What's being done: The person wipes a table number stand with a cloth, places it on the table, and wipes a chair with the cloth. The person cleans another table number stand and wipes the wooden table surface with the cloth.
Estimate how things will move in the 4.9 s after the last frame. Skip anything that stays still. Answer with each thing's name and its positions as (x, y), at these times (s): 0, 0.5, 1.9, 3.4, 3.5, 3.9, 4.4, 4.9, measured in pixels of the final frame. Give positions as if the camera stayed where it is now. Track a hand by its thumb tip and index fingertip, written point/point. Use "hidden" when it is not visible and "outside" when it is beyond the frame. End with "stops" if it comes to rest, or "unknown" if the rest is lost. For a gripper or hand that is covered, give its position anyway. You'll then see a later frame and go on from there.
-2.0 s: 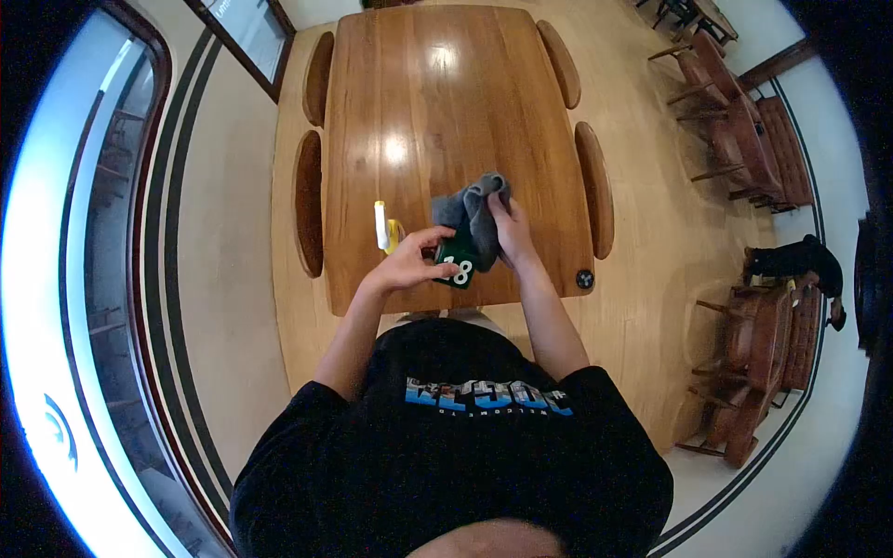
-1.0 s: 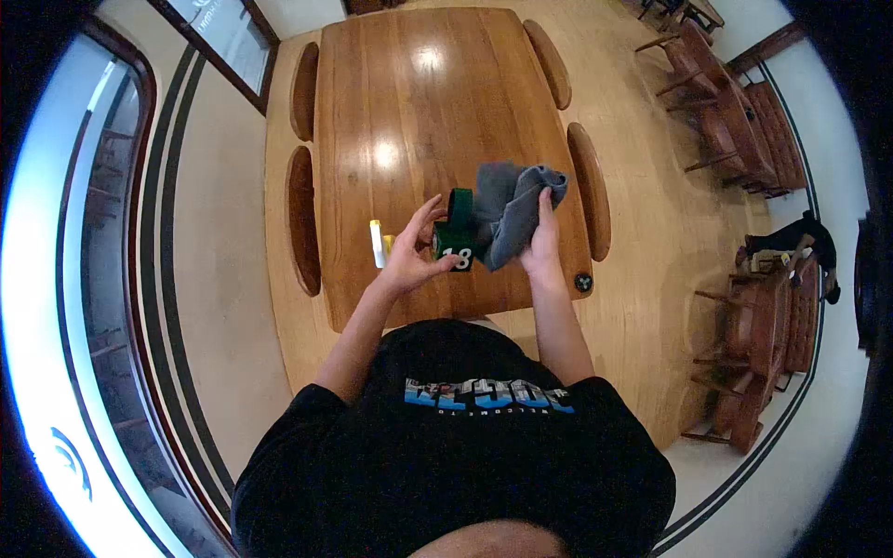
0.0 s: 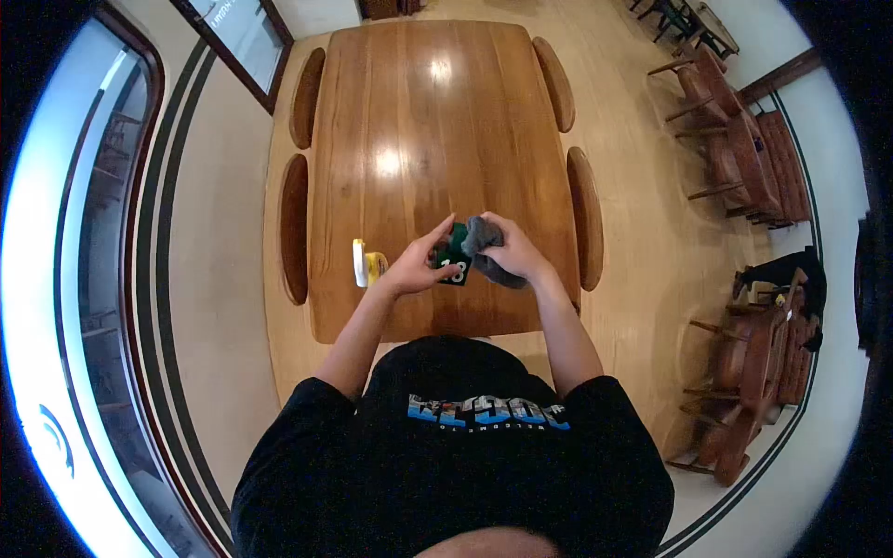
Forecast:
green table number stand: (452, 255) (438, 199) (442, 153) stops
gray cleaning cloth: (488, 248) (517, 253) (501, 283) (484, 473) (469, 483) (396, 531) (415, 543) (462, 522)
yellow spray bottle with white nozzle: (368, 264) (368, 264) (368, 264) (461, 370) (461, 385) (417, 450) (402, 526) (418, 524)
left hand: (452, 269)/(454, 217) (452, 213)/(431, 186) (355, 303)/(335, 254) (472, 381)/(498, 365) (469, 402)/(495, 389) (415, 462)/(442, 468) (386, 532)/(406, 545) (412, 528)/(443, 538)
right hand: (479, 247)/(469, 224) (545, 227)/(525, 221) (540, 268)/(519, 247) (487, 467)/(503, 455) (472, 481)/(489, 472) (402, 532)/(422, 526) (423, 551)/(446, 545) (471, 505)/(493, 516)

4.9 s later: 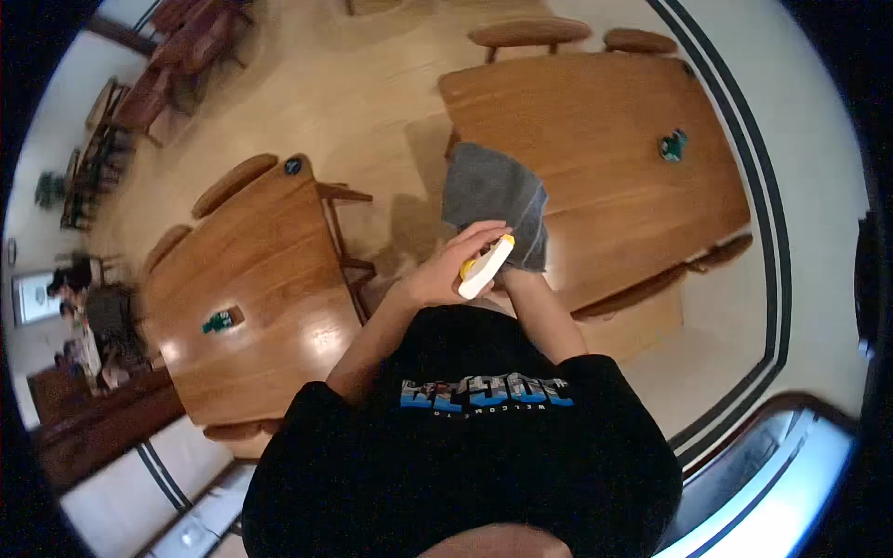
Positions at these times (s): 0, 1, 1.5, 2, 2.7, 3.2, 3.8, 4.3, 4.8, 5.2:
gray cleaning cloth: (497, 199) (280, 152) (242, 122) (257, 111) (252, 104) (246, 139) (311, 181) (298, 183) (271, 199) (247, 220)
yellow spray bottle with white nozzle: (481, 268) (270, 262) (270, 202) (306, 162) (316, 168) (295, 163) (344, 153) (328, 169) (288, 174) (274, 176)
left hand: (489, 274)/(500, 225) (263, 244)/(252, 248) (260, 191)/(250, 202) (289, 156)/(287, 166) (295, 169)/(296, 174) (287, 163)/(276, 183) (332, 157)/(326, 174) (320, 170)/(312, 186) (280, 177)/(275, 196) (267, 179)/(263, 197)
right hand: (459, 199)/(472, 163) (274, 173)/(265, 168) (231, 112)/(226, 129) (242, 106)/(241, 123) (230, 102)/(235, 121) (232, 151)/(236, 160) (324, 167)/(318, 181) (302, 171)/(304, 186) (285, 177)/(288, 195) (259, 218)/(256, 227)

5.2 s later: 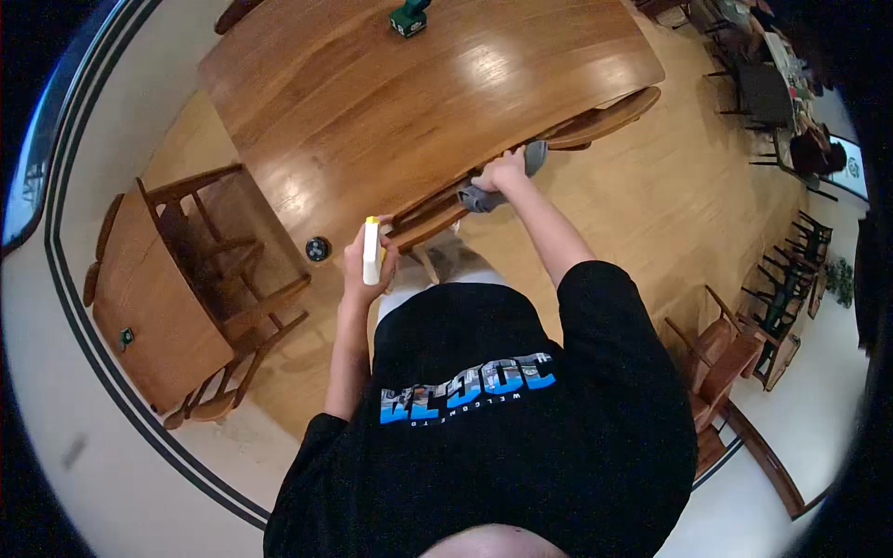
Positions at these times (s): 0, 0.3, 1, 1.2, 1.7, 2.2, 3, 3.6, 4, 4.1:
gray cleaning cloth: (502, 177) (490, 181) (499, 180) (504, 222) (468, 208) (460, 218) (378, 248) (392, 285) (400, 306) (411, 319)
yellow spray bottle with white nozzle: (374, 257) (369, 259) (371, 257) (359, 266) (323, 288) (323, 300) (310, 300) (306, 282) (292, 291) (291, 301)
left hand: (390, 250)/(388, 218) (387, 251)/(385, 218) (389, 252)/(388, 219) (376, 261)/(377, 228) (334, 286)/(341, 260) (334, 298)/(341, 276) (323, 300)/(328, 274) (323, 284)/(326, 256) (313, 289)/(312, 255) (315, 297)/(314, 261)
right hand: (474, 181)/(488, 167) (492, 165)/(508, 156) (509, 170)/(509, 175) (523, 215)/(508, 207) (491, 202)/(468, 194) (484, 207)/(463, 197) (412, 240)/(394, 229) (413, 266)/(390, 235) (396, 280)/(400, 245) (395, 292)/(407, 259)

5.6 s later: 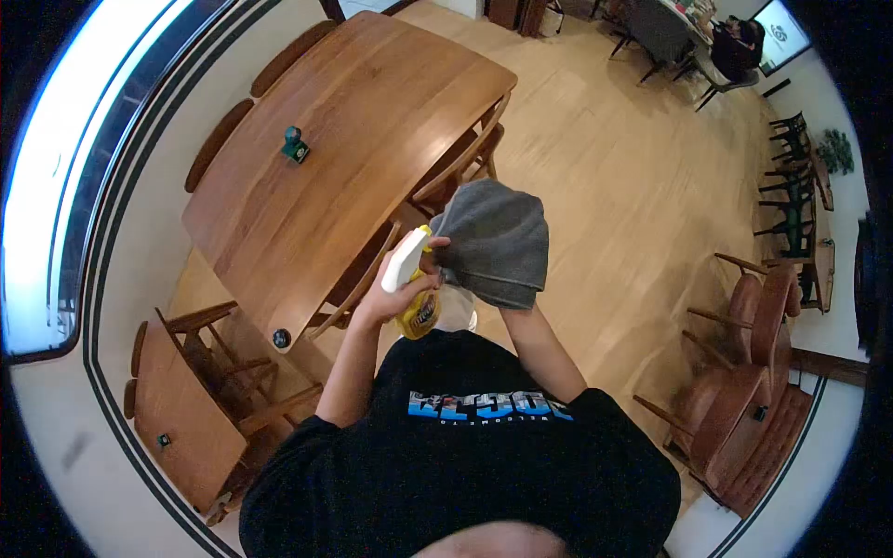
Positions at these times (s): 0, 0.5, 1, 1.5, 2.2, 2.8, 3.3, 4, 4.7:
gray cleaning cloth: (493, 241) (500, 134) (507, 97) (561, 111) (542, 102) (557, 114) (483, 126) (452, 173) (493, 127)
yellow spray bottle with white nozzle: (413, 285) (426, 200) (407, 156) (430, 216) (481, 184) (500, 159) (458, 197) (421, 269) (419, 256)
left hand: (433, 283)/(441, 244) (444, 202)/(461, 171) (428, 151)/(432, 128) (443, 203)/(437, 193) (492, 174)/(484, 171) (509, 151)/(501, 145) (472, 190)/(464, 177) (430, 260)/(418, 245) (428, 250)/(420, 236)
right hand: (495, 232)/(481, 203) (470, 143)/(475, 110) (563, 83)/(524, 66) (572, 104)/(555, 95) (554, 93)/(535, 87) (568, 105)/(552, 99) (494, 148)/(469, 136) (448, 189)/(438, 180) (498, 140)/(480, 133)

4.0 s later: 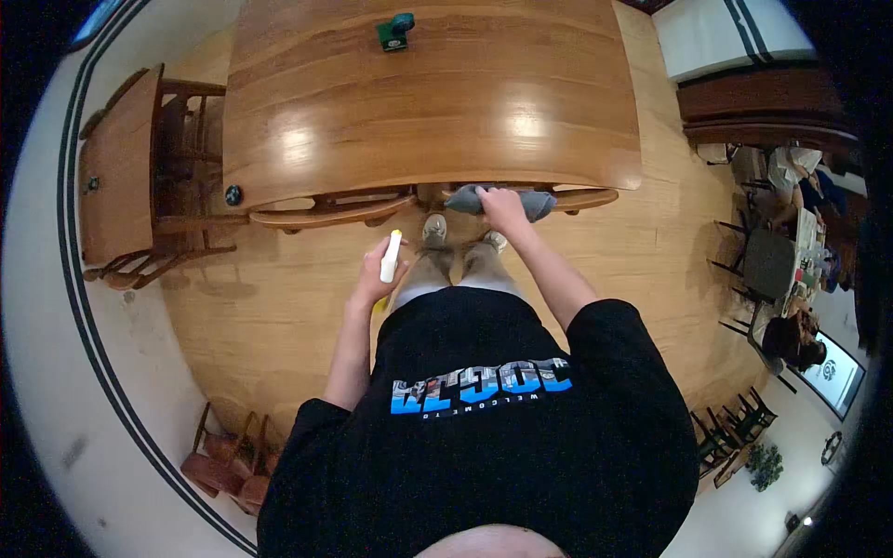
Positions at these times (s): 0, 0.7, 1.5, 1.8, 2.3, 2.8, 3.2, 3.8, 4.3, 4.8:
gray cleaning cloth: (500, 202) (575, 200) (601, 201) (592, 207) (589, 231) (599, 262) (598, 260) (581, 190) (567, 157) (501, 154)
yellow spray bottle with white nozzle: (388, 266) (397, 254) (464, 233) (476, 226) (492, 247) (504, 295) (471, 280) (453, 279) (422, 294) (423, 249)
wooden chair with curved backrest: (544, 202) (544, 202) (544, 202) (526, 200) (520, 219) (528, 256) stops
left hand: (402, 265)/(405, 245) (409, 255)/(415, 237) (476, 236)/(480, 217) (485, 235)/(492, 218) (495, 258)/(503, 235) (504, 302)/(517, 277) (495, 274)/(495, 263) (464, 282)/(477, 261) (431, 296)/(442, 280) (435, 251)/(443, 229)
right hand: (482, 210)/(483, 194) (566, 214)/(559, 193) (596, 185)/(589, 186) (582, 197)/(578, 201) (585, 222)/(585, 224) (593, 252)/(593, 254) (595, 257)/(594, 259) (566, 203)/(582, 186) (545, 170)/(548, 145) (493, 174)/(482, 146)

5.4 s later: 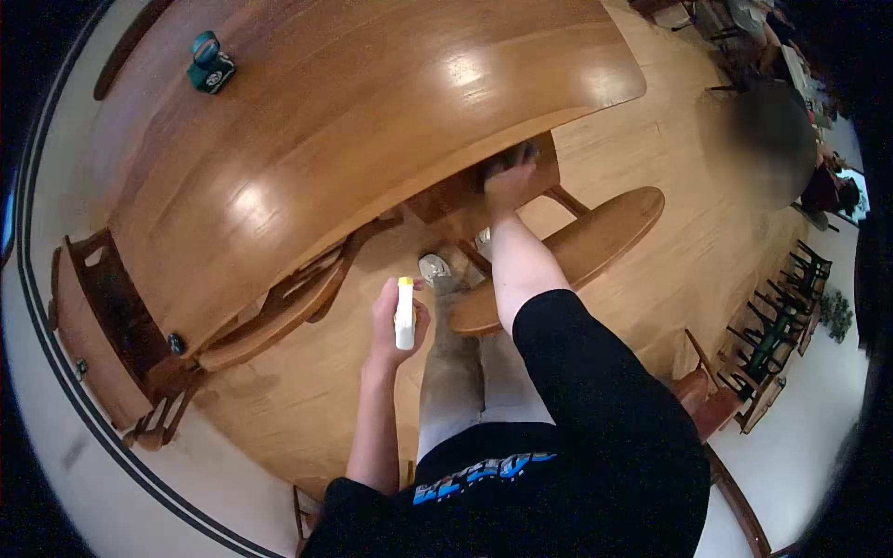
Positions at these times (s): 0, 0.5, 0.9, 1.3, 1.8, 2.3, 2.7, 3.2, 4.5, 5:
gray cleaning cloth: (511, 160) (490, 176) (513, 191) (513, 191) (513, 191) (502, 199) (511, 161) (548, 180) (517, 382) (613, 302)
yellow spray bottle with white nozzle: (406, 315) (429, 303) (425, 334) (442, 343) (469, 368) (425, 323) (403, 305) (388, 285) (425, 363) (488, 425)
wooden chair with curved backrest: (551, 251) (551, 251) (551, 251) (536, 247) (549, 260) (534, 240) stops
left hand: (420, 311)/(421, 281) (438, 305)/(444, 284) (450, 334)/(446, 313) (471, 337)/(460, 321) (493, 368)/(488, 351) (446, 321)/(443, 300) (424, 301)/(422, 281) (407, 279)/(408, 264) (441, 361)/(448, 344) (503, 422)/(514, 407)
right hand: (497, 165)/(514, 152) (461, 181)/(466, 162) (523, 280)/(514, 245) (569, 275)/(564, 270) (585, 305)/(581, 301) (471, 182)/(498, 159) (482, 159)/(495, 138) (537, 166)/(554, 158) (531, 369)/(514, 358) (628, 270)/(602, 258)

